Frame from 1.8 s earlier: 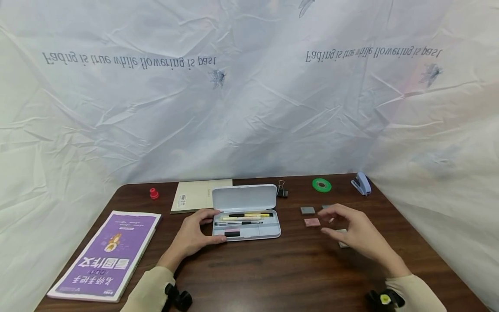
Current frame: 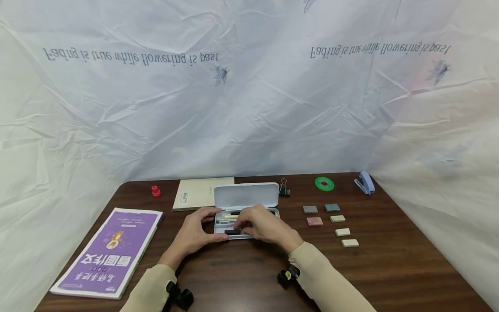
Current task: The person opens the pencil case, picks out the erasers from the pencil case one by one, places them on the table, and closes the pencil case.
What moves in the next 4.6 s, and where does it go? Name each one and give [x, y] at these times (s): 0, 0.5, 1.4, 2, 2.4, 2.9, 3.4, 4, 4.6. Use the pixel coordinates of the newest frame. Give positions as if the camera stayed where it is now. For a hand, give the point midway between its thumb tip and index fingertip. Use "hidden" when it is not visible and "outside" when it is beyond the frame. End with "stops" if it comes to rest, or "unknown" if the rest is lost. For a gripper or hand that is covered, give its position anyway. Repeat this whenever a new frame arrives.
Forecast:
light pink eraser: [237, 225] [239, 222] [302, 215] [319, 228] [320, 232] stops
right hand: [238, 233] [240, 225] [306, 219] [325, 231] [325, 237] [324, 239] [321, 205] [271, 199] [235, 218]

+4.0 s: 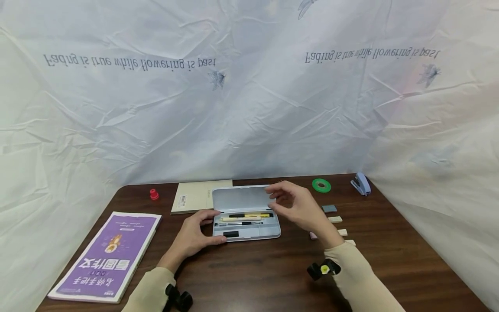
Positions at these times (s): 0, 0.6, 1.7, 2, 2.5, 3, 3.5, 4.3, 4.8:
black eraser: [231, 234] [231, 234] [232, 233] [238, 227] [276, 213] [316, 229] [321, 242] stops
right hand: [269, 200] [234, 220] [231, 235] [237, 228] [278, 216] [319, 230] [323, 244] [324, 253] [320, 243]

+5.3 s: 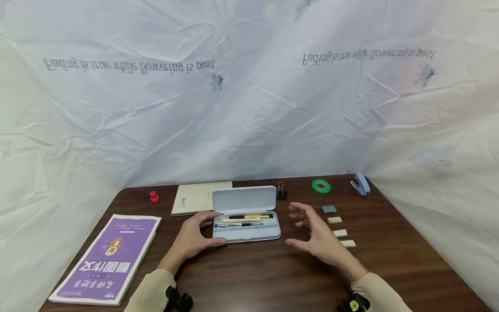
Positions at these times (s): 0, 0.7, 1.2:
right hand: [291, 223] [275, 217] [270, 225]

